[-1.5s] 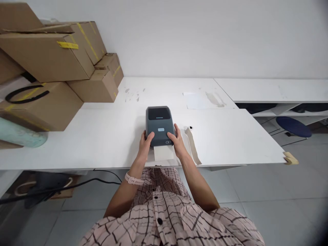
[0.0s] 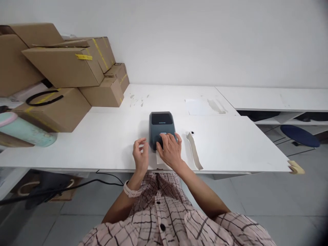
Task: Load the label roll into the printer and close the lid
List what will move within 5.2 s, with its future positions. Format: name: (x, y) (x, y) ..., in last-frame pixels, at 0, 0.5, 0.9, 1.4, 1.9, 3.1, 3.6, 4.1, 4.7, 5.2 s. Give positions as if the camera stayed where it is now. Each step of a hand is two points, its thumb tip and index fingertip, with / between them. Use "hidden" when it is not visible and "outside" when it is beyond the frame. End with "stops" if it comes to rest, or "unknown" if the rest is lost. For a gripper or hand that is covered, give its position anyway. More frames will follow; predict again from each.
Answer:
dark grey label printer with hinged lid: (162, 129) (163, 131) (163, 130) (162, 120) (161, 116) stops
wide white label roll: (161, 127) (161, 127) (161, 127) (161, 127) (160, 126) (182, 116) (180, 117) stops
narrow white label roll: (191, 135) (191, 135) (191, 135) (191, 135) (191, 135) (191, 135) (191, 134) (159, 125) (160, 132) (160, 132)
left hand: (147, 142)/(146, 139) (150, 141)/(148, 133) (149, 141)/(147, 133) (148, 119)/(146, 113) (153, 131)/(151, 128) (151, 131)/(149, 126) (151, 131)/(150, 125) (152, 131)/(150, 125) (155, 130)/(151, 123) (157, 131)/(153, 123)
right hand: (158, 142)/(159, 136) (174, 143)/(179, 134) (179, 142)/(178, 135) (173, 107)/(180, 96) (158, 118)/(153, 108) (179, 119)/(181, 111) (192, 139)/(187, 133) (159, 128)/(154, 122) (163, 136)/(156, 134) (165, 137)/(160, 140)

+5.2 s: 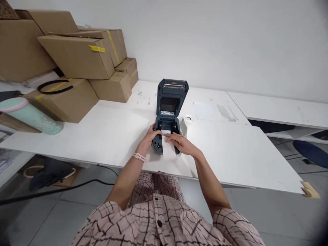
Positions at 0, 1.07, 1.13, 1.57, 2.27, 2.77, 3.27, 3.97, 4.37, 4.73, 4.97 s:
dark grey label printer with hinged lid: (168, 117) (168, 117) (169, 118) (168, 132) (168, 132) (168, 131) (169, 132) (170, 117) stops
narrow white label roll: (166, 134) (167, 133) (167, 133) (167, 133) (167, 133) (167, 133) (167, 133) (167, 133) (168, 130) (182, 133) (207, 138)
left hand: (162, 132)/(159, 123) (167, 148)/(156, 136) (166, 148)/(155, 136) (153, 130)/(150, 125) (161, 137)/(157, 132) (171, 158)/(168, 165) (155, 142)/(154, 135) (161, 130)/(156, 122) (158, 131)/(158, 124) stops
right hand: (171, 140)/(165, 143) (194, 81)/(189, 76) (193, 78)/(185, 77) (182, 130)/(178, 122) (177, 137)/(184, 127) (178, 137)/(183, 126) (170, 145)/(171, 136) (178, 97)/(185, 83) (164, 130)/(163, 132) (182, 138)/(176, 133) (204, 142)/(204, 135)

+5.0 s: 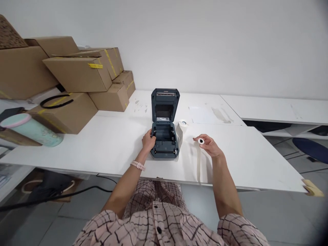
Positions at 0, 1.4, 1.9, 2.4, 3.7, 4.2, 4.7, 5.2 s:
dark grey label printer with hinged lid: (165, 123) (165, 123) (165, 123) (165, 123) (165, 138) stops
wide white label roll: (183, 125) (165, 130) (162, 134) stops
left hand: (154, 138)/(154, 129) (154, 139)/(154, 129) (154, 139)/(154, 130) (157, 139)/(152, 132) (158, 145)/(153, 138) (158, 151)/(152, 145) (165, 162)/(160, 168) (152, 151)/(149, 142)
right hand: (199, 146)/(199, 139) (169, 136)/(165, 127) (162, 141)/(158, 131) (160, 160)/(159, 148) (174, 144)/(180, 137) (174, 146)/(178, 138) (175, 146)/(180, 138) (160, 151)/(159, 145)

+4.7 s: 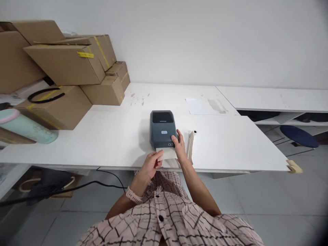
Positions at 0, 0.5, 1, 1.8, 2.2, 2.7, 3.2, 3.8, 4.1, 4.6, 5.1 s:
dark grey label printer with hinged lid: (163, 129) (162, 129) (163, 129) (163, 129) (164, 125) (162, 116) stops
wide white label roll: (162, 127) (162, 127) (162, 127) (162, 127) (162, 127) (162, 127) (161, 125) (182, 119) stops
narrow white label roll: (194, 133) (194, 133) (194, 133) (194, 133) (194, 133) (194, 133) (194, 133) (194, 133) (194, 133) (163, 122) (161, 131)
left hand: (165, 151)/(160, 157) (152, 141)/(148, 134) (150, 139)/(148, 132) (150, 143)/(148, 133) (144, 126)/(148, 117) (153, 130)/(151, 126) (152, 130)/(152, 125) (152, 130)/(151, 124) (152, 130)/(151, 124) (152, 130)/(152, 124) (155, 129)/(152, 124)
right hand: (173, 136)/(178, 129) (159, 141)/(158, 135) (173, 140)/(178, 130) (180, 141)/(179, 134) (181, 128)/(181, 118) (164, 96)/(175, 78) (161, 132)/(155, 117) (181, 123)/(181, 114) (195, 129)/(192, 119) (165, 127)/(159, 122) (166, 135)/(157, 134)

